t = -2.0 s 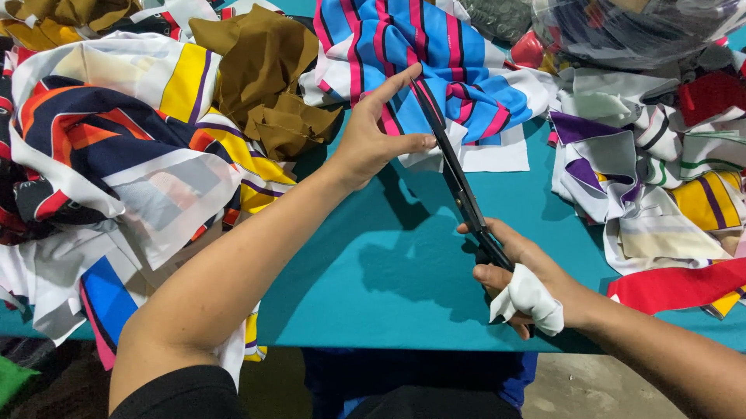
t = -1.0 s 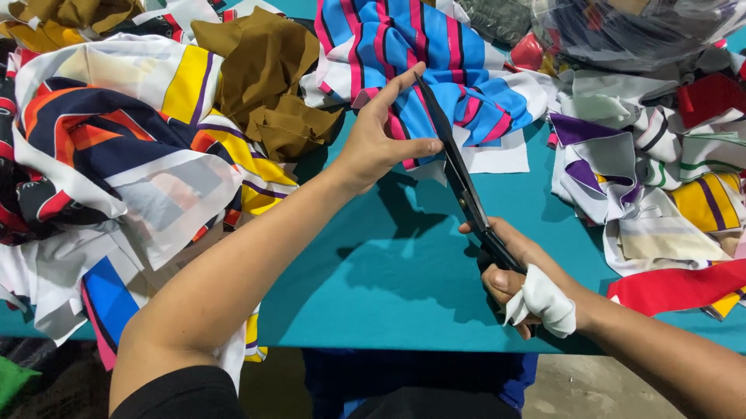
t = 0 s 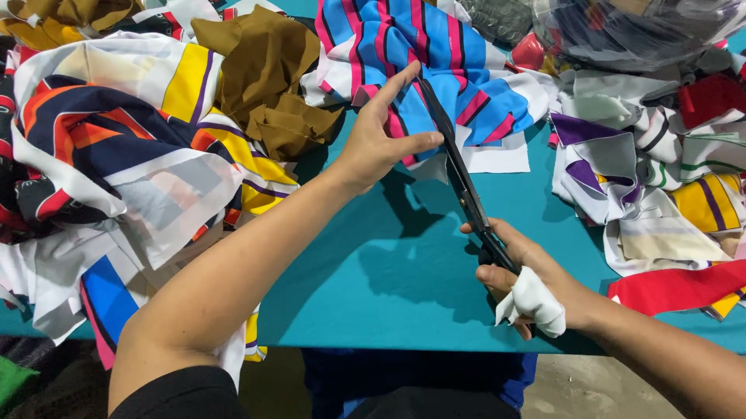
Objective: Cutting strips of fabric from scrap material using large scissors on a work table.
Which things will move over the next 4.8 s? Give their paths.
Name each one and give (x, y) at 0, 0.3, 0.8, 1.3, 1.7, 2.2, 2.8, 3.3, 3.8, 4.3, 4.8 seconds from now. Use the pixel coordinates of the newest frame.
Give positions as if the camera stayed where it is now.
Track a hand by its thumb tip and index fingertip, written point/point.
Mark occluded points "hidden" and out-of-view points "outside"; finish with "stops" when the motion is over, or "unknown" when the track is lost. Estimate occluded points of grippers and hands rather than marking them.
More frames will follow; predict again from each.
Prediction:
left hand: (438, 137)/(419, 66) (416, 100)/(419, 68) (429, 131)/(416, 62) (427, 124)/(419, 63) (431, 135)/(420, 63) (431, 136)/(420, 63) (426, 125)/(417, 60) (429, 129)/(414, 56) (431, 133)/(410, 56) (436, 141)/(417, 60) (425, 112)/(421, 59)

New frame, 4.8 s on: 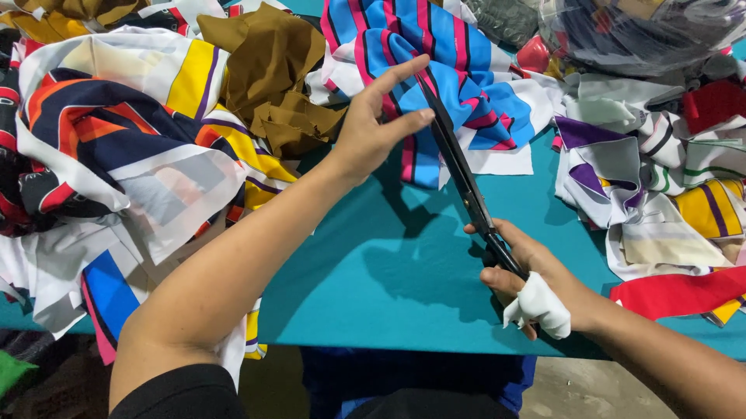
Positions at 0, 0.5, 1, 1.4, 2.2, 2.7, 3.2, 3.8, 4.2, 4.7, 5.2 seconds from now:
large black scissors: (471, 194) (473, 193) (472, 195) (472, 193) (473, 193) (471, 195) (472, 192) (472, 193) (473, 191) (474, 192) (580, 206)
left hand: (431, 113)/(427, 60) (438, 140)/(425, 61) (441, 137)/(426, 62) (436, 128)/(422, 58) (436, 134)/(422, 59) (427, 111)/(420, 58) (441, 135)/(417, 52) (427, 114)/(421, 59) (438, 130)/(420, 51) (439, 137)/(420, 57) (375, 72)/(398, 65)
right hand: (482, 277)/(463, 232) (492, 275)/(468, 230) (483, 276)/(462, 229) (491, 277)/(466, 230) (486, 276)/(466, 232) (482, 276)/(463, 232) (493, 278)/(468, 230) (482, 277)/(465, 232) (492, 278)/(467, 231) (482, 277)/(466, 232) (565, 283)/(588, 198)

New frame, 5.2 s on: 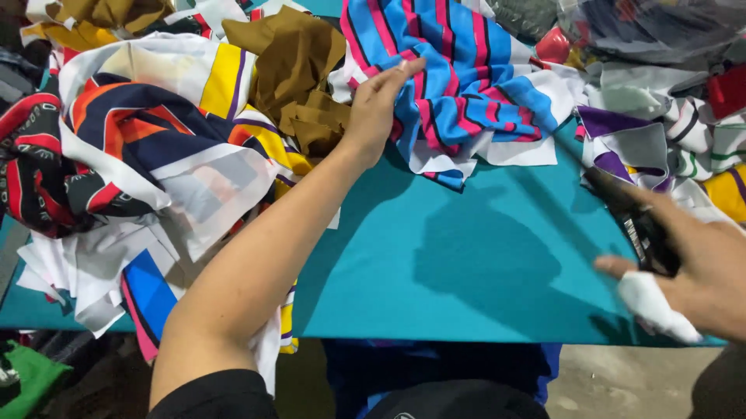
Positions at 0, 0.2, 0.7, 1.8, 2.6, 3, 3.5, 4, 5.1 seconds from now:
large black scissors: (612, 192) (652, 124) (501, 48) (582, 44) (671, 33) (563, 77) (593, 65) (634, 68) (571, 89)
blue and pink striped fabric: (449, 79) (452, 78) (440, 67) (458, 95) (487, 123) (469, 125) (476, 135) (493, 98) (480, 103)
left hand: (405, 65)/(425, 58) (424, 81)/(434, 63) (461, 182)/(467, 157) (445, 110)/(462, 90) (483, 228)/(510, 224) (455, 128)/(451, 132) (438, 48)/(457, 37) (464, 74)/(432, 81) (457, 107)/(440, 84)
right hand: (598, 268)/(618, 184) (603, 211)/(655, 142) (451, 118)/(493, 42) (536, 142)/(594, 74) (598, 117)/(684, 44) (558, 147)/(583, 81) (580, 145)/(617, 69) (574, 140)/(639, 75) (539, 155)/(587, 91)

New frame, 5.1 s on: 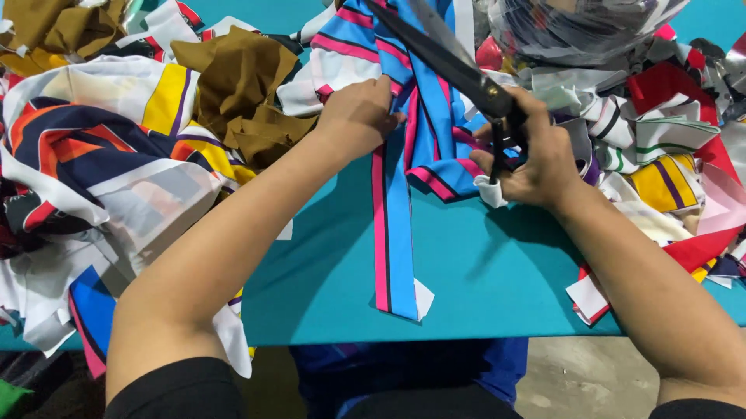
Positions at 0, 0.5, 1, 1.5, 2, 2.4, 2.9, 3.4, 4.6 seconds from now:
large black scissors: (490, 93) (498, 66) (493, 73) (487, 72) (488, 74) (492, 79) (494, 86) (469, 102) (495, 82)
blue and pink striped fabric: (417, 111) (413, 112) (409, 108) (406, 109) (406, 104) (412, 103) (403, 104) (397, 99) (431, 103)
left hand: (401, 115)/(385, 94) (364, 102)/(348, 120) (329, 37)/outside (371, 120)/(349, 138) (389, 157)/(404, 133) (378, 151)/(397, 154) (379, 153)/(394, 154) (375, 141)/(390, 142) (414, 67)/(386, 99)
right hand: (472, 157)/(502, 95) (485, 135)/(518, 76) (485, 141)/(518, 80) (486, 138)/(514, 77) (485, 138)/(514, 78) (502, 151)/(531, 84) (482, 160)/(505, 95) (466, 178)/(481, 121) (488, 152)/(518, 91)

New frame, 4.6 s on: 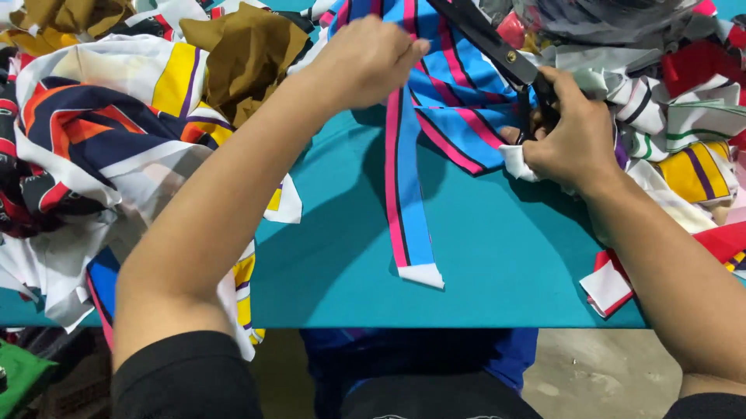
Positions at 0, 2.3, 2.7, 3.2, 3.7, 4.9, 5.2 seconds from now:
large black scissors: (513, 61) (525, 48) (529, 48) (562, 43) (501, 75) (502, 60) (494, 69)
blue and pink striped fabric: (443, 84) (432, 74) (426, 78) (423, 94) (423, 92) (417, 78) (416, 79)
left hand: (426, 45)/(396, 79) (382, 79)/(390, 81) (461, 217)/(443, 191) (453, 209)/(440, 206) (381, 101)/(364, 103) (410, 114)/(421, 115) (421, 121)/(435, 92)
right hand: (502, 136)/(537, 70) (503, 124)/(544, 59) (504, 123)/(545, 60) (515, 113)/(562, 55) (495, 140)/(522, 77) (494, 135)/(527, 63) (489, 143)/(517, 70)

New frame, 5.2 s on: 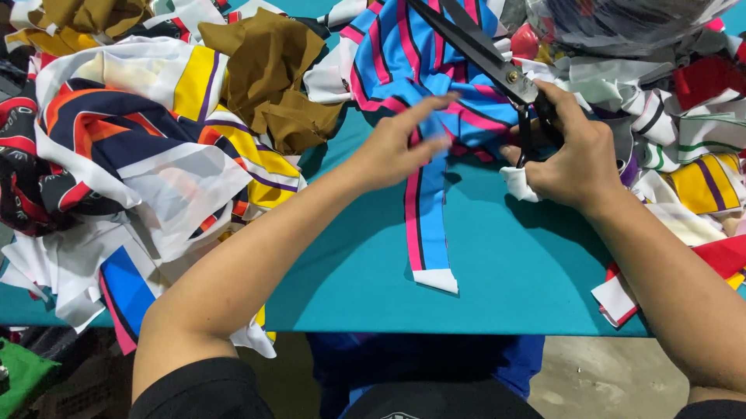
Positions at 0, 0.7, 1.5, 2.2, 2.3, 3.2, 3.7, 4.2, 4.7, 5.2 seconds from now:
large black scissors: (513, 79) (515, 79) (528, 93) (505, 193) (505, 198) (452, 176) (458, 165) stops
left hand: (440, 129)/(454, 101) (416, 100)/(432, 86) (417, 107)/(432, 89) (412, 109)/(419, 72) (412, 109)/(411, 63) (402, 114)/(392, 46) (408, 91)/(390, 42) (415, 99)/(401, 45) (417, 105)/(405, 51) (425, 114)/(407, 48)
right hand: (505, 152)/(536, 81) (504, 158)/(535, 74) (535, 168)/(521, 121) (568, 234)/(508, 194) (567, 244)/(512, 207) (504, 232)/(456, 181) (530, 217)/(452, 194) (528, 221)/(452, 202) (526, 221)/(449, 200) (499, 213)/(468, 227)

